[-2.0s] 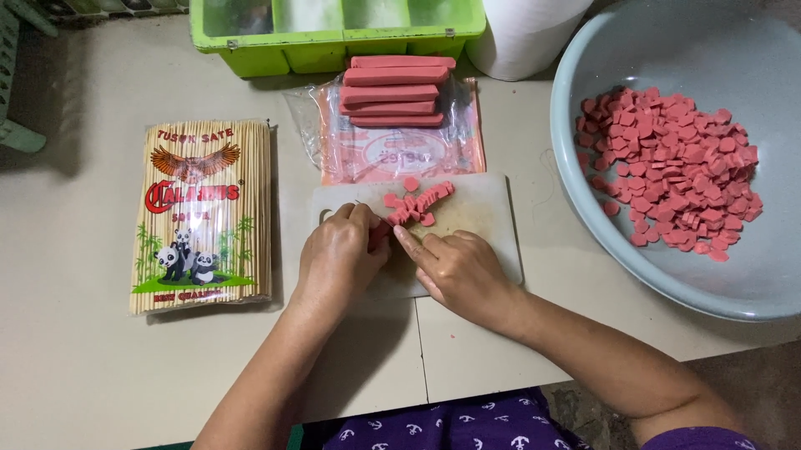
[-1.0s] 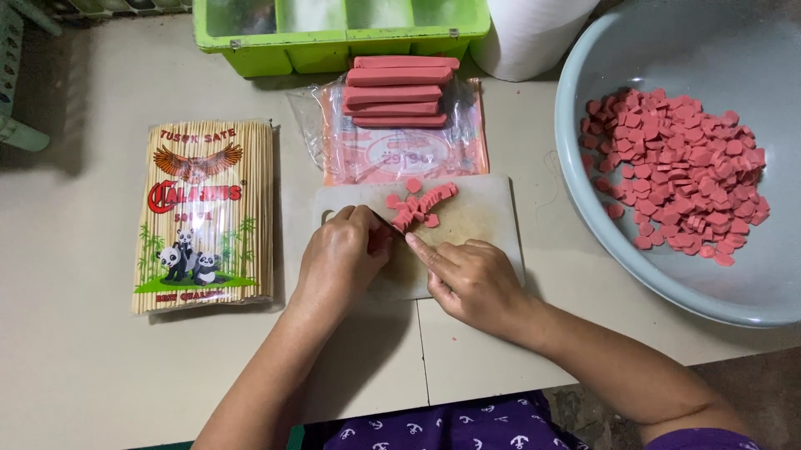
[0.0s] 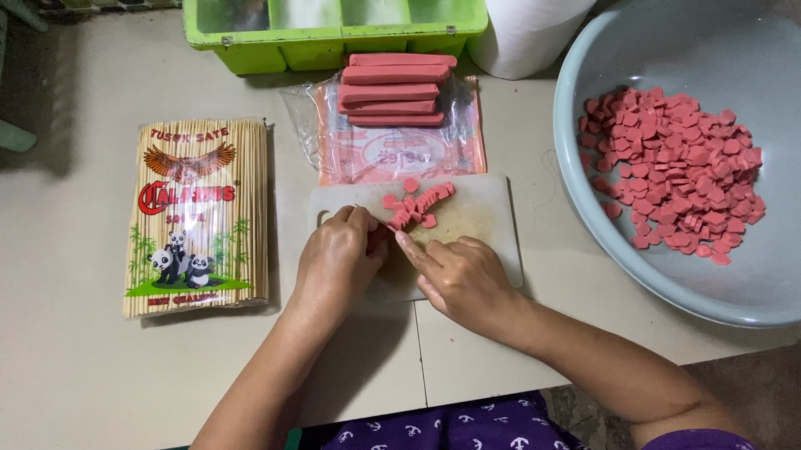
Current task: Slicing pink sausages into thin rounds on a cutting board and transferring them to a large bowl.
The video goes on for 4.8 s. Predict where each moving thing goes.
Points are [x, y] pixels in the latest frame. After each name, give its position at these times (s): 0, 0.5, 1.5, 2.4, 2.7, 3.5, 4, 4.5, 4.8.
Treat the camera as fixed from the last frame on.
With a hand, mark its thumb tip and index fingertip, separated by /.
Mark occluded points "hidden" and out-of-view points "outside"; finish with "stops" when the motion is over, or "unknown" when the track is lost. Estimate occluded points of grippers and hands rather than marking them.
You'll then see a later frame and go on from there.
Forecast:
green-handled knife: [413, 249] [419, 251] [443, 243] [419, 251] [420, 253] [416, 250] [407, 247] [413, 250] [423, 257]
right hand: [425, 267]/[394, 238] [432, 266]/[402, 238] [440, 253]/[424, 206] [427, 266]/[403, 238] [431, 267]/[404, 242] [429, 265]/[399, 239] [417, 259]/[388, 235] [426, 260]/[395, 233] [427, 265]/[399, 224]

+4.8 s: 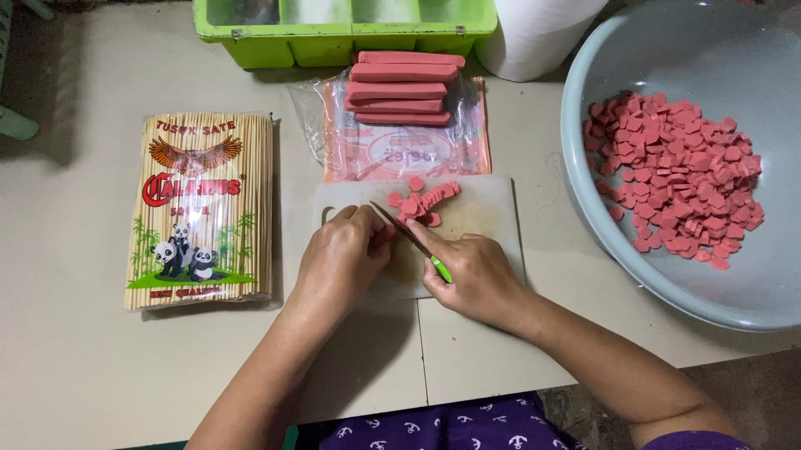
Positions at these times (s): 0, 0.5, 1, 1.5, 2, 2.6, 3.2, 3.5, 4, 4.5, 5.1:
green-handled knife: [428, 254] [424, 252] [423, 254] [426, 255] [419, 250] [427, 254] [436, 246] [441, 249] [450, 244] [422, 255] [423, 258]
right hand: [431, 262]/[404, 220] [425, 257]/[403, 224] [428, 263]/[404, 232] [435, 266]/[410, 238] [423, 262]/[398, 232] [431, 256]/[405, 221] [442, 256]/[420, 205] [446, 261]/[418, 213] [452, 254]/[434, 207] [422, 262]/[406, 228] [430, 267]/[407, 245]

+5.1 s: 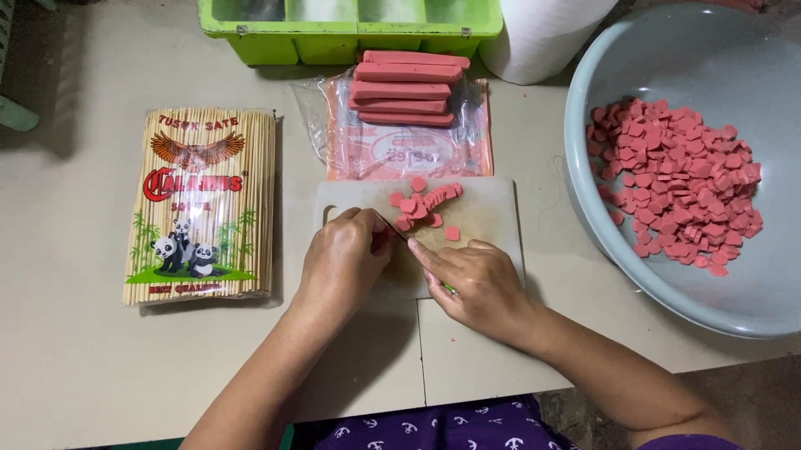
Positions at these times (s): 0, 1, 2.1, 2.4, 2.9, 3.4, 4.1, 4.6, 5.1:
left hand: [377, 253]/[375, 235] [382, 246]/[378, 238] [365, 244]/[361, 234] [363, 241]/[359, 234] [379, 249]/[376, 236] stops

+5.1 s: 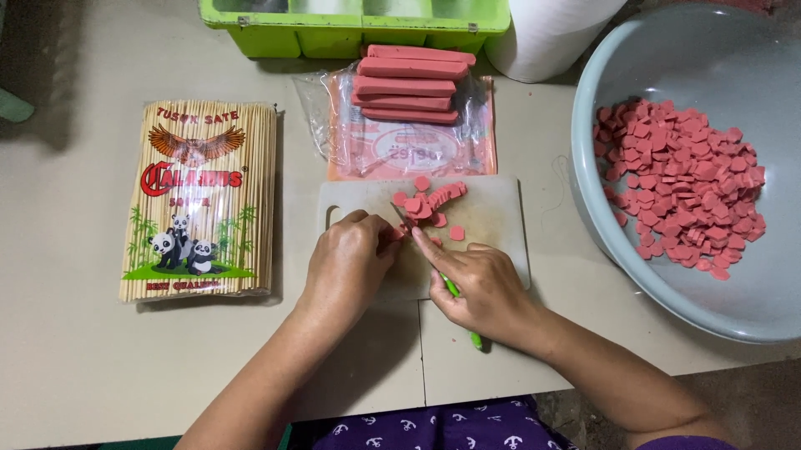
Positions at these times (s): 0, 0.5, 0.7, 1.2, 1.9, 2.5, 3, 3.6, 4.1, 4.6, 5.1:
green-handled knife: [437, 269] [436, 279] [437, 279] [437, 277] [439, 274] [446, 273] [446, 282] [447, 283] [431, 277] [441, 277] [488, 252]
left hand: [385, 252]/[383, 237] [380, 254]/[379, 235] [384, 251]/[381, 236] [384, 250]/[380, 236] [386, 246]/[382, 237] [386, 245]/[382, 237] [385, 251]/[379, 237] [378, 233]/[390, 225] [377, 231]/[387, 228] [374, 231]/[385, 221] [374, 226]/[395, 214]
right hand: [439, 274]/[410, 231] [440, 282]/[409, 246] [441, 283]/[410, 248] [441, 280]/[409, 249] [442, 277]/[412, 242] [450, 287]/[417, 223] [450, 286]/[415, 246] [450, 286]/[415, 250] [437, 289]/[412, 256] [443, 279]/[418, 252] [488, 251]/[468, 216]

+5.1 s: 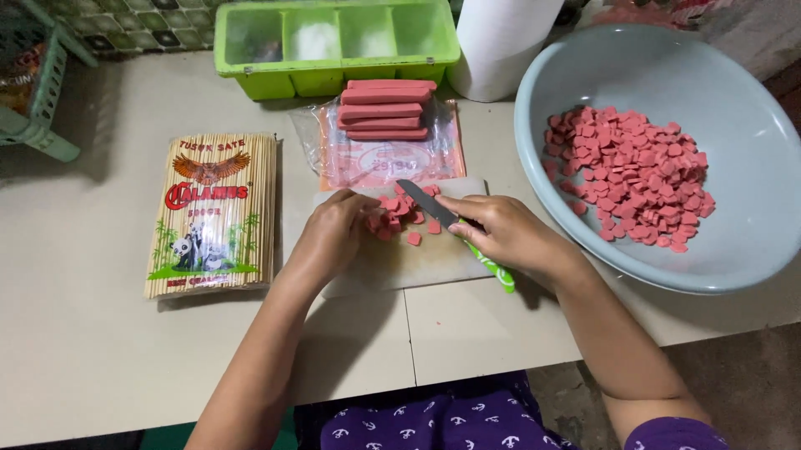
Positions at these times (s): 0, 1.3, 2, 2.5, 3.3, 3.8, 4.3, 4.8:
green-handled knife: [456, 228] [479, 219] [491, 234] [568, 179] [668, 160] [684, 142] [711, 130] [651, 157]
white plastic cutting board: [404, 236] [401, 232] [377, 247] [413, 197] [591, 137] [590, 142] [571, 141] [583, 140]
small pile of pink sausage slices: [400, 214] [400, 214] [385, 217] [425, 159] [594, 110] [596, 115] [575, 115] [575, 116]
left hand: [357, 218]/[375, 207] [317, 241]/[299, 218] [292, 237]/[301, 231] [303, 161]/[319, 155] [526, 106]/[513, 101] [539, 102]/[528, 92] [510, 103]/[498, 100] [520, 107]/[507, 97]
right hand: [455, 226]/[435, 198] [483, 223]/[472, 201] [491, 233]/[486, 187] [571, 170]/[572, 116] [670, 176]/[667, 133] [688, 160]/[683, 108] [710, 144]/[719, 100] [652, 176]/[651, 122]

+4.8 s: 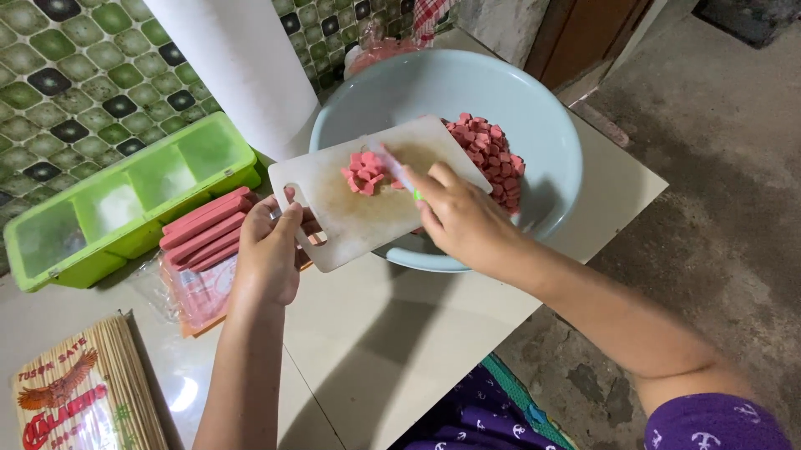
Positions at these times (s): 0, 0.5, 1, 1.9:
green-handled knife: [416, 193] [437, 182] [433, 177] [481, 140]
right hand: [425, 205]/[398, 169] [445, 194]/[423, 162] [443, 189]/[420, 158] [483, 150]/[475, 121]

